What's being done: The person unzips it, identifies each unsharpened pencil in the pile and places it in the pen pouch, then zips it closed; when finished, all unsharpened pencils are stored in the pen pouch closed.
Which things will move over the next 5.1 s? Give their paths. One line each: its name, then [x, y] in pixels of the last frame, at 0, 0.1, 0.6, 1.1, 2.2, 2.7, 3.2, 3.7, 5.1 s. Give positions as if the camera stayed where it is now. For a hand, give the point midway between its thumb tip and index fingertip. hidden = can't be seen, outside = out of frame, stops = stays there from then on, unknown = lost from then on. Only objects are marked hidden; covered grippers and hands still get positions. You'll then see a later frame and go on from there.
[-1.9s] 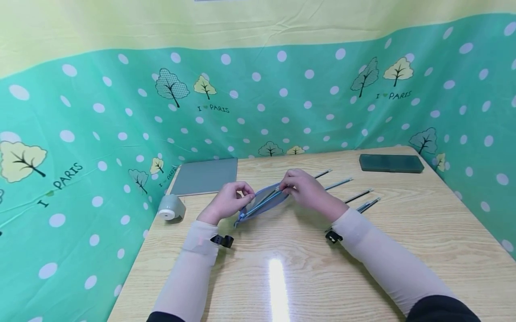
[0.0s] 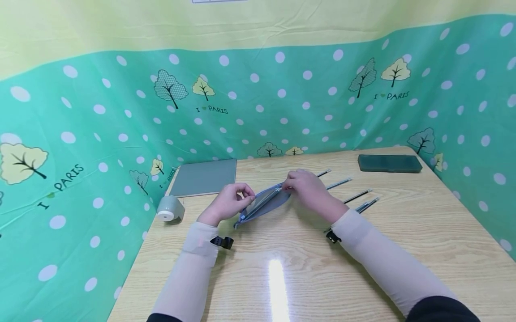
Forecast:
left hand: [250, 199] [250, 199] [250, 199] [250, 200] [249, 199] [247, 198] [247, 197] [253, 204] [263, 191]
right hand: [282, 192] [284, 190] [293, 184] [300, 184] [296, 200] [296, 194] [298, 192] [299, 190] [298, 187]

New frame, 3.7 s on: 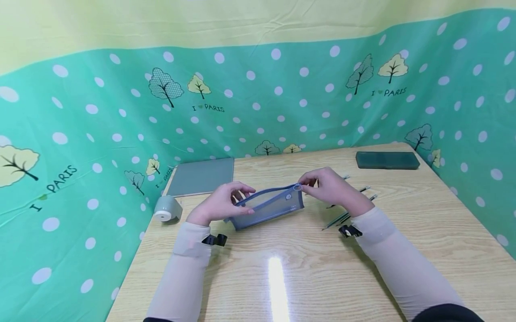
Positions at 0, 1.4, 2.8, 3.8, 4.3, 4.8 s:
blue mesh pen pouch: [266, 207] [271, 201] [271, 201] [271, 200] stops
left hand: [251, 203] [260, 190] [288, 188] [271, 185] [255, 187] [239, 191]

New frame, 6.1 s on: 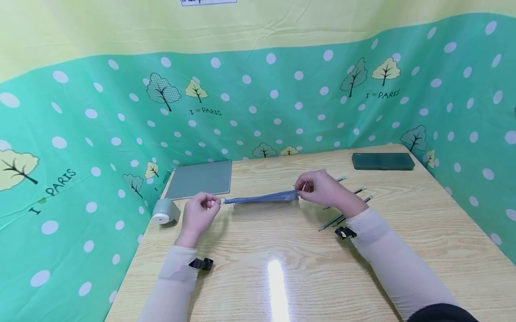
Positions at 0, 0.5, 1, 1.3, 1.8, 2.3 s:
blue mesh pen pouch: [261, 198] [259, 203] [259, 209] stops
left hand: [214, 203] [212, 212] [214, 222] [214, 227] [218, 232] [218, 234]
right hand: [295, 193] [294, 202] [293, 216] [292, 223] stops

